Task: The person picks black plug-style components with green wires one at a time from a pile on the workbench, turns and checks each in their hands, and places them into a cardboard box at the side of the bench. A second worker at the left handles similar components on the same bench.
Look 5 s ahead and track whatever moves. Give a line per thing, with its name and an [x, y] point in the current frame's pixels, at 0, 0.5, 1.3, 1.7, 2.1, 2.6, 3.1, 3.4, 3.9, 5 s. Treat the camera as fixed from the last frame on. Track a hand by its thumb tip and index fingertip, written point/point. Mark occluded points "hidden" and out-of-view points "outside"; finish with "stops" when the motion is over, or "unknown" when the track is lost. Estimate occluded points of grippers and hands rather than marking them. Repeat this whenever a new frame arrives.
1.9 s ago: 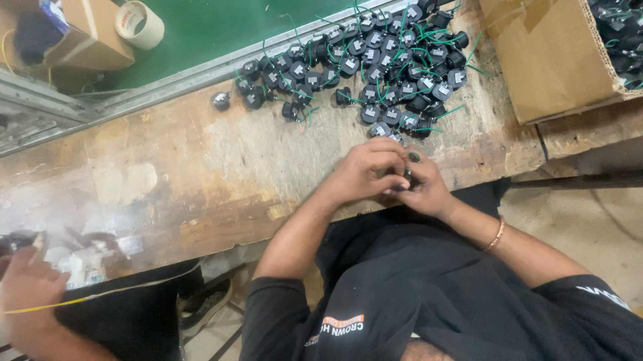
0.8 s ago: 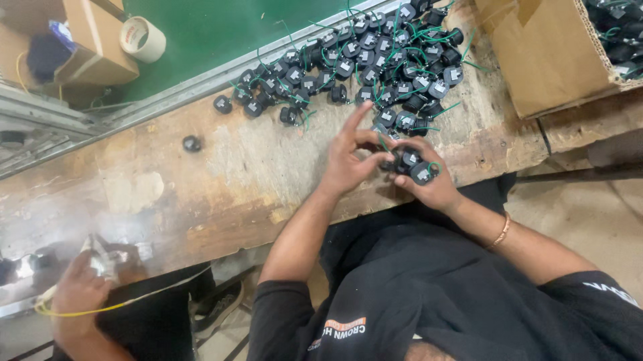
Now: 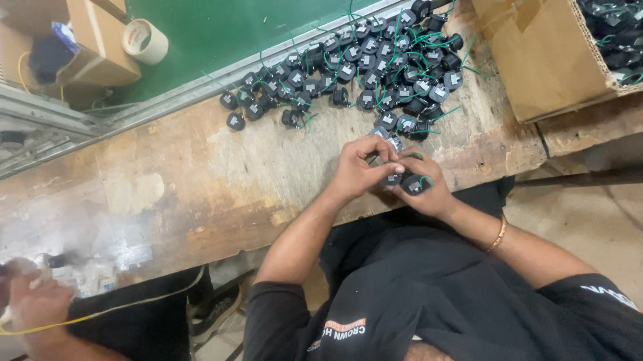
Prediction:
bunch of black components with green wires: [406, 182] [403, 182] [427, 153] [437, 156] [438, 156] [443, 152] stops
black component with green wire: [394, 143] [394, 143] [388, 144] [412, 169] [412, 168] [423, 165] [426, 164] [423, 166] [420, 165] [419, 160]
left hand: [403, 169]/[386, 161] [387, 112]/[383, 65] [374, 136]/[372, 129] [410, 157]/[415, 147] [415, 161]/[407, 154] [397, 148]/[394, 139] [401, 171]/[413, 161] [399, 175]/[410, 166] [400, 174]/[413, 163] [394, 162]/[406, 151]
right hand: [390, 188]/[394, 165] [389, 195]/[388, 169] [428, 163]/[421, 137] [428, 167]/[421, 146] [425, 166]/[424, 145] [440, 164]/[429, 144] [441, 163]/[428, 142] [438, 164]/[425, 142] [433, 162]/[425, 142] [434, 161]/[429, 139]

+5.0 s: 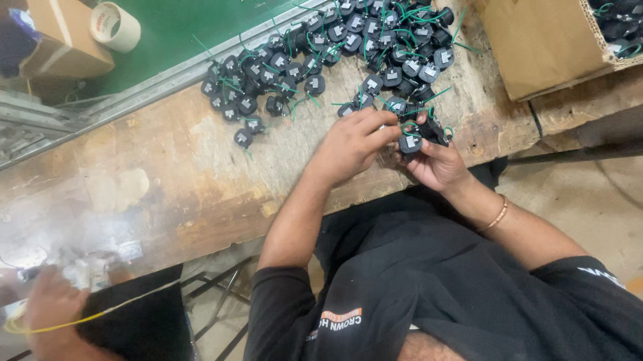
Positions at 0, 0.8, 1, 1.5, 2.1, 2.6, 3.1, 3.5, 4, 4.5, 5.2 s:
left hand: [384, 146]/[395, 134] [387, 159]/[399, 146] [387, 159]/[399, 146] [389, 152]/[398, 141] [389, 154]/[399, 143] [391, 155]/[399, 142] [390, 159]/[403, 145] [396, 159]/[409, 144] stops

